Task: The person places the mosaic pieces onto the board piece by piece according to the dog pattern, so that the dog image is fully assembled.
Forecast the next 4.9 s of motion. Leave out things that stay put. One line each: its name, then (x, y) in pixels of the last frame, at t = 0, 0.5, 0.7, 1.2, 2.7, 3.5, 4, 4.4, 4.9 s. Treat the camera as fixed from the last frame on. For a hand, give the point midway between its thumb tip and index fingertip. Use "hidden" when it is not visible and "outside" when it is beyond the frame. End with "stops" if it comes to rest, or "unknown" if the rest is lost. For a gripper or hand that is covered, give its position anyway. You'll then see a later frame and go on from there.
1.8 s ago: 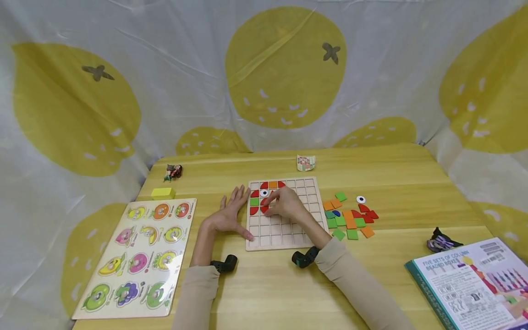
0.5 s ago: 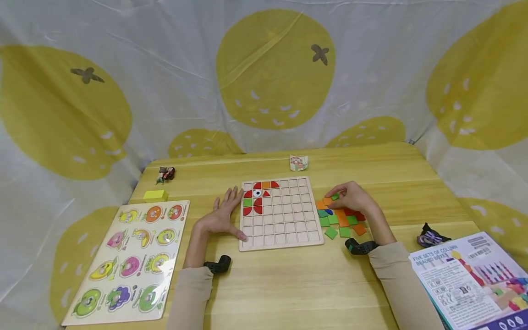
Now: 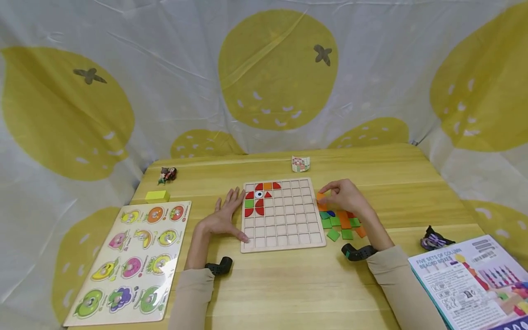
orange square tile: (320, 196) (273, 210) (273, 210) stops
white eye tile: (355, 199) (355, 199) (355, 199) (355, 199) (347, 194) (305, 189) (278, 191) stops
right hand: (313, 199) (266, 211) (267, 211) (263, 210) (340, 195) (299, 190) (272, 195) (273, 194) (307, 185)

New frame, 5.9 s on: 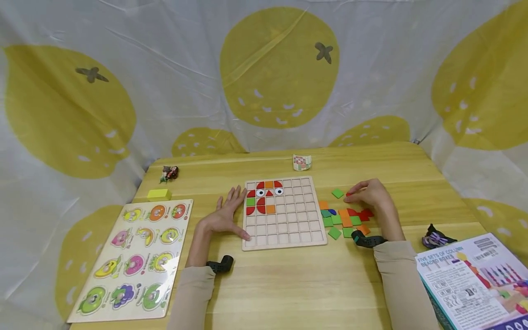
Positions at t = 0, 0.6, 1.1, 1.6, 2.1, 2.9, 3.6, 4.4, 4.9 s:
red quarter-circle tile: (349, 199) (347, 194) (327, 187) (288, 190) stops
red quarter-circle tile: (352, 213) (352, 213) (352, 213) (352, 213) (352, 213) (352, 213) (346, 202) (332, 193) (281, 198)
right hand: (342, 197) (343, 197) (321, 190) (282, 191) (287, 189) (334, 204) (336, 199) (324, 197) (275, 203)

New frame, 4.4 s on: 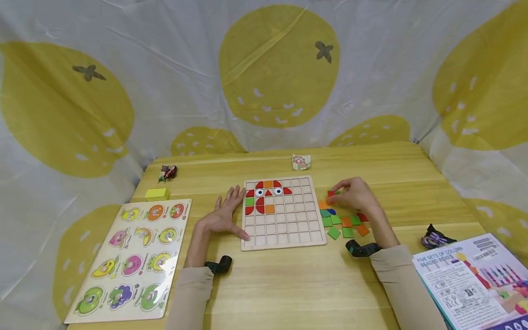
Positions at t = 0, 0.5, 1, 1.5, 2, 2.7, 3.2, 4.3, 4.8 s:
red quarter-circle tile: (332, 193) (280, 198) stops
red quarter-circle tile: (363, 210) (363, 210) (363, 210) (363, 210) (361, 207) (349, 199) (347, 198) (280, 207) (280, 208)
right hand: (324, 197) (274, 203) (274, 201) (286, 198) (353, 203) (345, 201) (342, 200) (273, 210) (273, 210)

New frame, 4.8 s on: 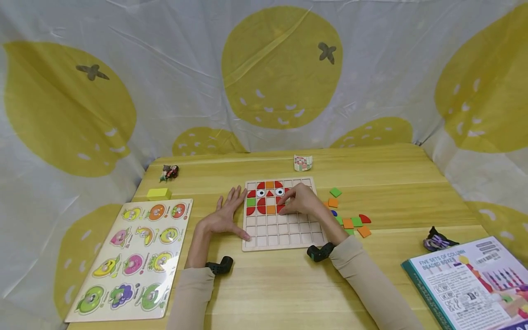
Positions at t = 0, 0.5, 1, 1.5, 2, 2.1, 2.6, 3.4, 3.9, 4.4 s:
green square tile: (335, 192) (335, 192) (335, 192) (329, 191) (329, 189) (328, 187) (293, 200) stops
right hand: (274, 210) (282, 203) (334, 192) (325, 191) (325, 190) (322, 189) (288, 201) (287, 197) (329, 203) (360, 214)

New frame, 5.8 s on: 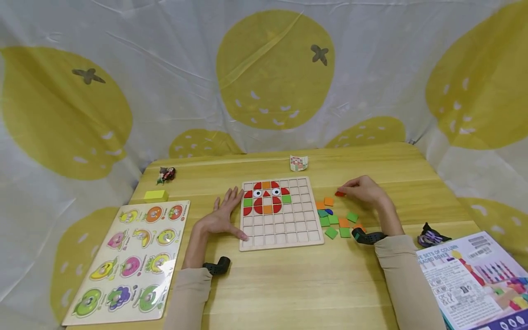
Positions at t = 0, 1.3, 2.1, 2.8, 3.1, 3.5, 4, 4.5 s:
red quarter-circle tile: (340, 193) (289, 206) stops
green square tile: (333, 219) hidden hidden (333, 218) (333, 214) (333, 208) (329, 204) (271, 217)
right hand: (335, 191) (285, 209) (286, 206) (329, 216) (328, 217) (329, 211) (325, 207) (268, 220)

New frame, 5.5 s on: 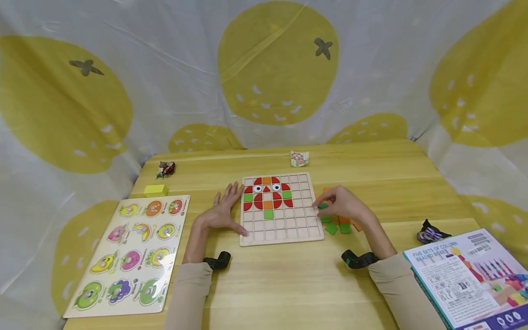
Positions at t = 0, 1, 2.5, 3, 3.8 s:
green square tile: (323, 207) (303, 209) (269, 224) stops
green square tile: (332, 228) (332, 228) (332, 228) (331, 229) (324, 208)
right hand: (309, 211) (301, 211) (282, 219) (325, 230) (318, 213)

